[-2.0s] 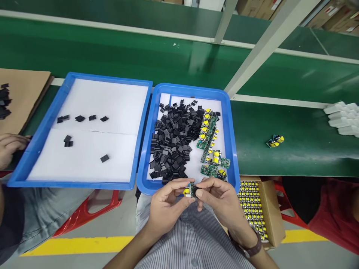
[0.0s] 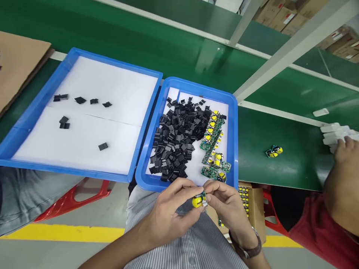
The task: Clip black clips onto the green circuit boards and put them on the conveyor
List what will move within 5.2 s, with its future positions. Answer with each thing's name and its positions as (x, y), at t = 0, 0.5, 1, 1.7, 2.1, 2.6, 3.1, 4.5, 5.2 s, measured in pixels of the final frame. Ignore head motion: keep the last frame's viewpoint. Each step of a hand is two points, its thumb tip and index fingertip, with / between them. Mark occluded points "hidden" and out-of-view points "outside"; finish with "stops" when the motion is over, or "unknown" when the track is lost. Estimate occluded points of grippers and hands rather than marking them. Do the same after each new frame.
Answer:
green circuit board with yellow transformer: (199, 200) (200, 203) (202, 207) (200, 201) (196, 199) (187, 190) (193, 182) (285, 152) (285, 152)
green circuit board with yellow transformer: hidden hidden hidden hidden hidden hidden hidden (187, 163) (167, 161)
black plastic clip: (204, 196) (203, 199) (202, 198) (201, 196) (196, 195) (188, 189) (196, 180) hidden hidden
left hand: (199, 205)/(206, 191) (195, 205)/(206, 194) (197, 209)/(209, 198) (196, 205)/(203, 191) (193, 202)/(199, 188) (186, 195)/(192, 182) (195, 190)/(200, 175) (188, 170)/(193, 157) (165, 174)/(172, 163)
right hand: (205, 198)/(205, 195) (203, 197)/(203, 197) (204, 200)/(204, 200) (203, 197)/(202, 196) (199, 194)/(198, 194) (194, 203)/(189, 191) (202, 189)/(203, 182) (215, 176)/(211, 168) (189, 161)/(184, 158)

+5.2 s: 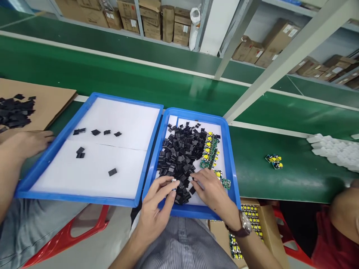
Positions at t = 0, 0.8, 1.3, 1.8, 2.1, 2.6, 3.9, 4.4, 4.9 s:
green circuit board with yellow transformer: (174, 182) (183, 195) (201, 196) (189, 200) (194, 190) hidden (213, 190) stops
black plastic clip: hidden (196, 192) (217, 191) (203, 193) (203, 193) hidden (221, 191) (230, 193) (232, 192)
left hand: (173, 194)/(179, 183) (191, 192)/(194, 198) (207, 204)/(212, 196) (203, 198)/(201, 206) (201, 198)/(200, 204) (176, 191)/(176, 201) (188, 200)/(190, 207) (193, 196)/(198, 196) (198, 199)/(203, 195)
right hand: (193, 180)/(189, 177) (197, 196)/(194, 192) (219, 196)/(218, 192) (208, 194)/(204, 196) (208, 195)/(205, 199) (202, 196)/(197, 188) (225, 193)/(223, 191) (234, 197)/(232, 194) (236, 197)/(236, 194)

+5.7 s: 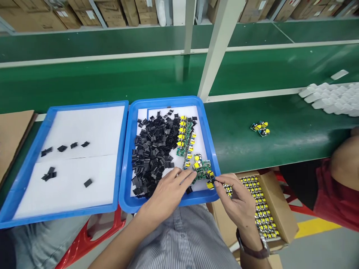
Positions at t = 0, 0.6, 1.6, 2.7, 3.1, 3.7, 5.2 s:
green circuit board with yellow transformer: (196, 177) (178, 189) (166, 194) (173, 199) (175, 192) (175, 195) (177, 206)
black plastic clip: (213, 179) (187, 191) (169, 192) (174, 198) (176, 191) (176, 193) (179, 200)
left hand: (184, 185)/(197, 174) (178, 197)/(177, 180) (168, 206)/(164, 187) (177, 211)/(176, 191) (178, 202)/(179, 184) (178, 203)/(176, 187) (176, 212)/(174, 198)
right hand: (218, 184)/(215, 181) (194, 189)/(193, 183) (174, 198)/(169, 195) (178, 202)/(173, 202) (180, 194)/(176, 194) (180, 194)/(176, 197) (180, 200)/(180, 201)

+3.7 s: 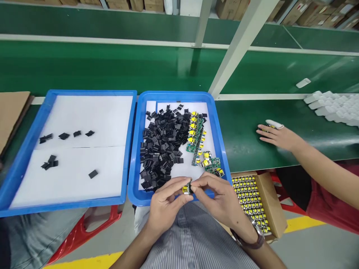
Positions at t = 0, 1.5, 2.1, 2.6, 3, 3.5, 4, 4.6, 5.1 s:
green circuit board with yellow transformer: (187, 189) (185, 202) (185, 205) (184, 208) (182, 206) (171, 210) (162, 208) (160, 208) (175, 205)
left hand: (192, 197)/(190, 182) (191, 206)/(191, 192) (190, 209)/(191, 195) (189, 213)/(191, 197) (188, 211)/(188, 194) (179, 214)/(177, 199) (172, 211)/(169, 197) (170, 210)/(167, 197) (179, 209)/(182, 194)
right hand: (195, 189)/(191, 191) (194, 194)/(194, 195) (194, 198)/(193, 199) (196, 202)/(193, 203) (192, 201)/(191, 198) (186, 173)/(183, 156) (184, 174)/(181, 162) (182, 164)/(180, 151) (188, 208)/(184, 197)

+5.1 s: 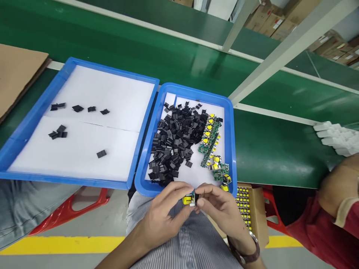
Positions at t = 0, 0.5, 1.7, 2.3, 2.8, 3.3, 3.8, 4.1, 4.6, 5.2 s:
green circuit board with yellow transformer: (189, 200) (197, 207) (188, 197) (184, 196) (225, 170) (273, 144) (271, 150) stops
black plastic clip: (196, 198) (202, 204) (193, 193) (184, 195) hidden hidden hidden hidden hidden hidden
left hand: (188, 205)/(195, 191) (196, 213)/(205, 199) (188, 201)/(192, 187) (183, 199)/(187, 186) (195, 192)/(197, 172) (191, 177)/(199, 172) (206, 164)/(208, 151) (206, 171)/(207, 165) (191, 187)/(195, 175) (181, 179)/(184, 180)
right hand: (199, 205)/(196, 194) (203, 203)/(203, 204) (196, 204)/(192, 191) (190, 207)/(189, 199) (236, 167)/(231, 164) (281, 144)/(276, 141) (218, 179)/(217, 164) (215, 179)/(215, 164) (216, 171)/(211, 168) (187, 168)/(184, 165)

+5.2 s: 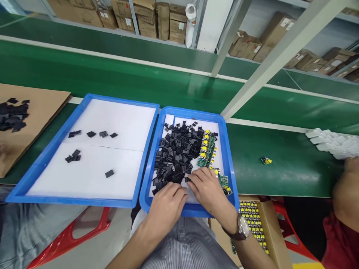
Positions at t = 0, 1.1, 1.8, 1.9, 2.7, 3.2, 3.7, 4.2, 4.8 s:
green circuit board with yellow transformer: hidden (192, 184) (192, 193) (191, 193) (194, 194) (197, 194) (198, 197) (196, 201) (200, 191)
black plastic clip: (187, 179) (202, 187) (200, 190) (200, 191) (198, 193) (201, 194) (201, 194) (199, 197) (199, 192)
left hand: (185, 194)/(188, 194) (187, 187)/(191, 176) (187, 187)/(191, 180) (187, 187)/(193, 184) (194, 202)/(196, 186) (199, 201)/(202, 188) (201, 204)/(204, 187) (193, 207)/(200, 191) unknown
right hand: (190, 181)/(187, 179) (204, 190)/(204, 184) (202, 191)/(204, 187) (203, 192)/(204, 188) (203, 199)/(200, 198) (205, 196)/(201, 195) (204, 195)/(202, 194) (200, 211)/(200, 197) unknown

